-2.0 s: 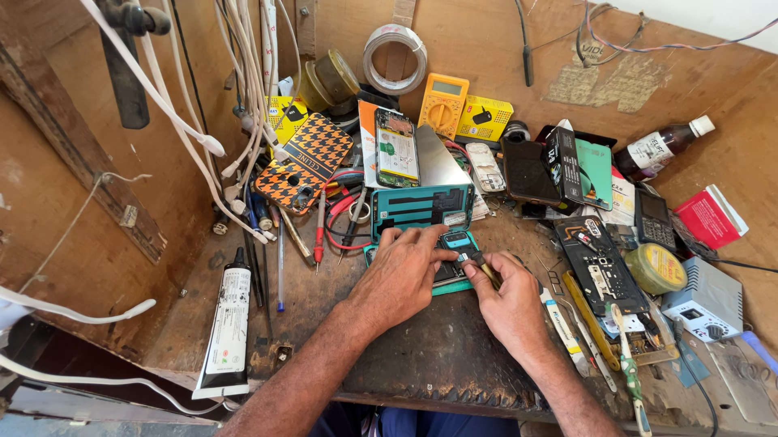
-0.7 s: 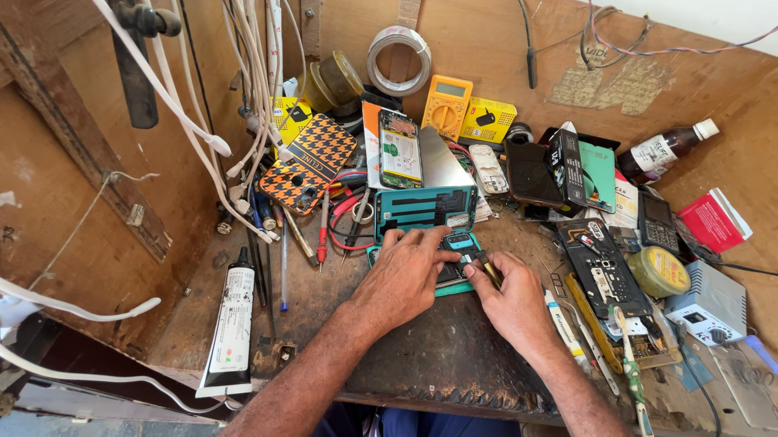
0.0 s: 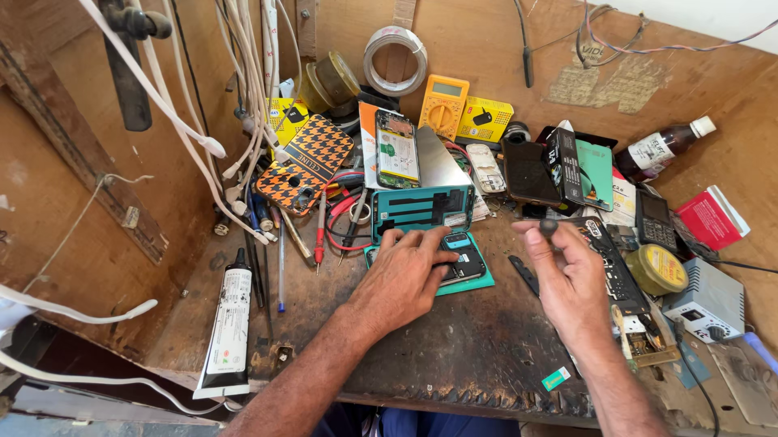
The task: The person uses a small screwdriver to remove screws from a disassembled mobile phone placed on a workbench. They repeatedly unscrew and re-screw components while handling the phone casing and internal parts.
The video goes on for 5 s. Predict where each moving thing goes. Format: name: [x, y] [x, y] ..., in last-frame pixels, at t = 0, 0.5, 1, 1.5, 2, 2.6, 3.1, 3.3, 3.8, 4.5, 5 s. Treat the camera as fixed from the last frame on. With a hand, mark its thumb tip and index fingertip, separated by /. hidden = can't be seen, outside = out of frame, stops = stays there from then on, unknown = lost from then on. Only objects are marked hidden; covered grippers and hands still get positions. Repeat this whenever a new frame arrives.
small brass screwdriver with black cap: [547, 231] [521, 252] [511, 255] [511, 255] [496, 244] [480, 247] [488, 247] [495, 245] [489, 244] [489, 246] hidden
left hand: [443, 271]/[448, 235] [451, 285]/[455, 257] stops
right hand: [534, 239]/[521, 233] [504, 257]/[539, 218] [493, 260]/[518, 225] [492, 259]/[514, 227] [479, 253]/[488, 238] [471, 248]/[493, 235] [479, 261]/[484, 241] [479, 260]/[498, 240] [481, 261]/[481, 238] [483, 261]/[485, 244] [477, 255]/[483, 243]

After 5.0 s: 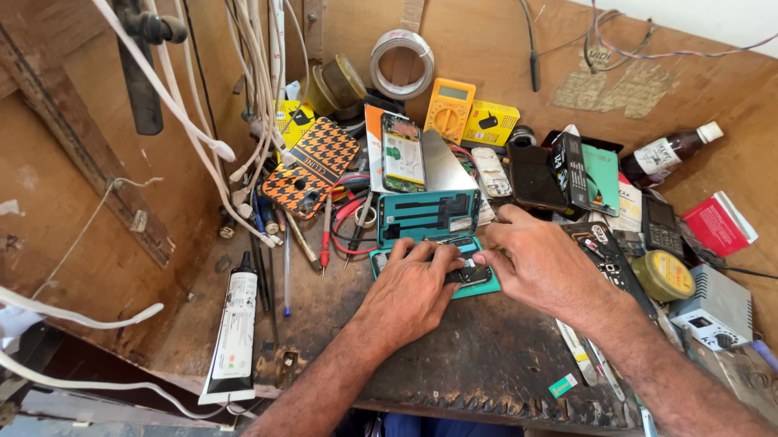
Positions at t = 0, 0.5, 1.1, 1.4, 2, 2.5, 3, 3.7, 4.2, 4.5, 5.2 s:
small brass screwdriver with black cap: hidden hidden hidden hidden [510, 248] [531, 248] [522, 246] [506, 241] [489, 245] [487, 249] [478, 252]
left hand: [454, 290]/[456, 260] [455, 290]/[456, 261] [454, 291]/[457, 266] [455, 292]/[457, 262] [454, 291]/[457, 257] [457, 290]/[459, 259] [455, 289]/[460, 254] [438, 262]/[440, 234] stops
right hand: [482, 262]/[489, 249] [481, 264]/[492, 249] [481, 267]/[489, 255] [480, 265]/[495, 261] [523, 229]/[526, 212] [504, 253]/[516, 251] [497, 254]/[516, 259] [482, 244]/[493, 249] [466, 247]/[473, 255] [462, 254]/[468, 254] [457, 256]/[471, 254]

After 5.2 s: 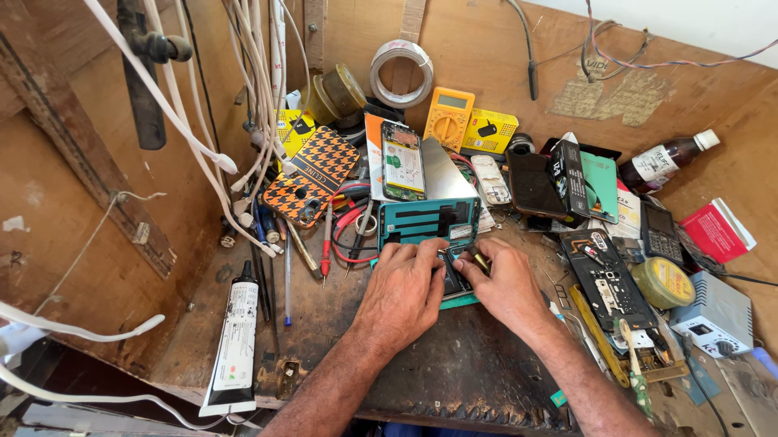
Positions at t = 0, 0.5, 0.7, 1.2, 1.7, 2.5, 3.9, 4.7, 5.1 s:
small brass screwdriver with black cap: [480, 260] [513, 251] [518, 265] [527, 269] [498, 259] [480, 260] [499, 244] stops
left hand: [438, 276]/[443, 245] [440, 275]/[445, 246] [441, 275]/[447, 248] [440, 279]/[447, 249] [438, 272]/[443, 243] [434, 275]/[439, 244] [449, 313]/[464, 290] stops
right hand: [460, 264]/[474, 262] [491, 255]/[497, 250] [499, 271]/[511, 268] [504, 276]/[509, 271] [484, 262]/[492, 261] [461, 261]/[476, 263] [486, 251]/[507, 215] stops

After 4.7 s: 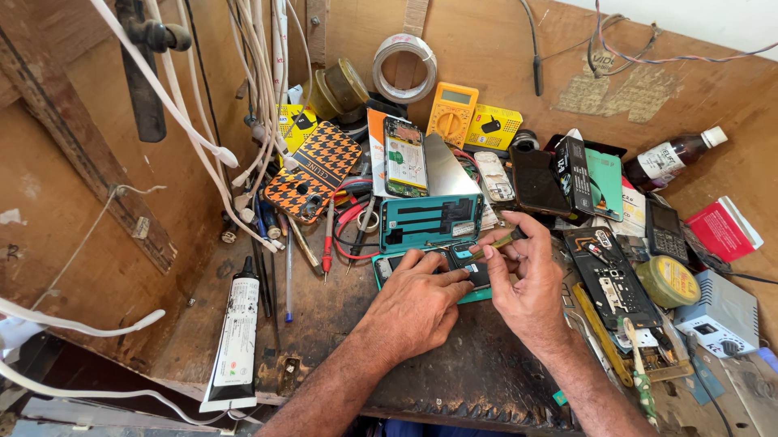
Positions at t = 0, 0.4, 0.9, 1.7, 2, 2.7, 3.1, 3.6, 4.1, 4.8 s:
small brass screwdriver with black cap: [500, 243] [501, 242] [506, 239] [520, 244] [524, 246] [534, 245] [534, 248] [535, 250] [535, 243] [514, 246]
left hand: [451, 309]/[467, 286] [450, 309]/[467, 287] [451, 310]/[468, 288] [450, 238]/[453, 240] [473, 250]/[474, 259] [468, 247]/[474, 260] [468, 247]/[476, 263] [468, 246]/[474, 262] [465, 245]/[475, 264] [447, 286]/[440, 247]
right hand: [488, 249]/[508, 214] [488, 249]/[506, 213] [493, 248]/[513, 213] [527, 235]/[549, 221] [531, 239]/[555, 222] [526, 242]/[564, 214] [527, 245]/[563, 217] [520, 245]/[557, 231] [528, 239]/[555, 218] [499, 247]/[520, 221]

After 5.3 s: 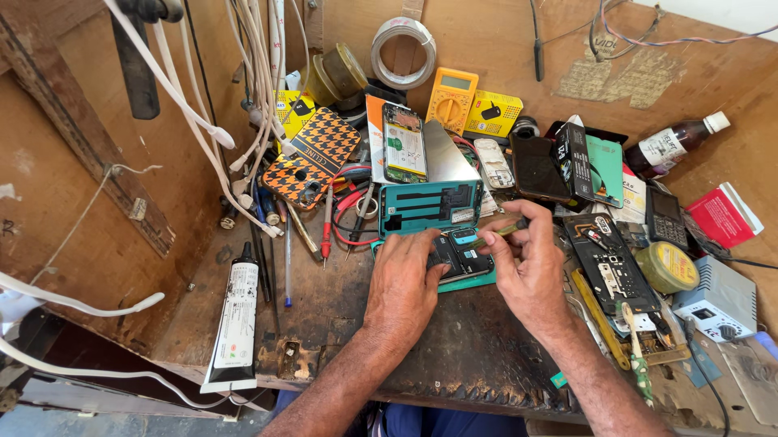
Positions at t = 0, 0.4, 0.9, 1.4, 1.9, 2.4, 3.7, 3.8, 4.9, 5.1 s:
small brass screwdriver with black cap: [504, 229] [487, 216] [476, 225] [482, 219] [484, 218] [484, 218] [524, 191] [556, 187] [514, 216] [480, 214]
left hand: [443, 270]/[436, 231] [443, 271]/[435, 233] [442, 270]/[437, 236] [448, 272]/[440, 247] [448, 272]/[441, 249] [448, 271]/[440, 249] [449, 271]/[442, 252] [453, 271]/[443, 252] [436, 249]/[433, 242] [436, 251]/[434, 242]
right hand: [489, 233]/[506, 206] [470, 226]/[480, 207] [474, 222]/[494, 213] [475, 233]/[487, 218] [468, 232]/[491, 220] [476, 230]/[488, 217] [513, 190]/[513, 183] [553, 179]/[550, 179] [502, 218]/[511, 221] [470, 222]/[481, 228]

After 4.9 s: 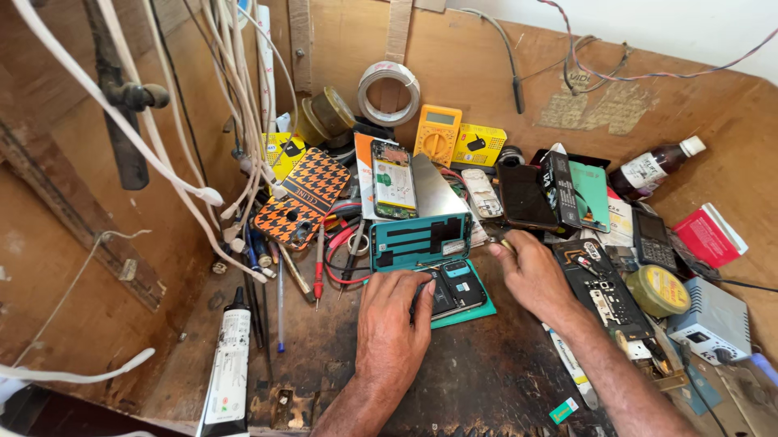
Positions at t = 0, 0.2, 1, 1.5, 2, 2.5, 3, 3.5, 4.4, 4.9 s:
small brass screwdriver with black cap: [506, 245] [472, 245] [450, 247] [456, 244] [455, 248] [456, 246] [456, 245] [479, 216] [472, 244] [471, 246]
left hand: [429, 287]/[426, 280] [429, 289]/[426, 280] [428, 286]/[423, 278] [426, 286]/[423, 278] [426, 286]/[422, 278] [425, 287]/[422, 279] [426, 287]/[421, 280] [440, 300]/[435, 279] [456, 321]/[452, 286] [455, 320]/[452, 285]
right hand: [494, 248]/[503, 250] [462, 254]/[474, 259] [438, 258]/[449, 255] [440, 255]/[449, 260] [441, 257]/[448, 259] [438, 254]/[453, 261] [437, 260]/[450, 262] [464, 225]/[463, 237] [473, 242]/[478, 221] [471, 245]/[474, 224]

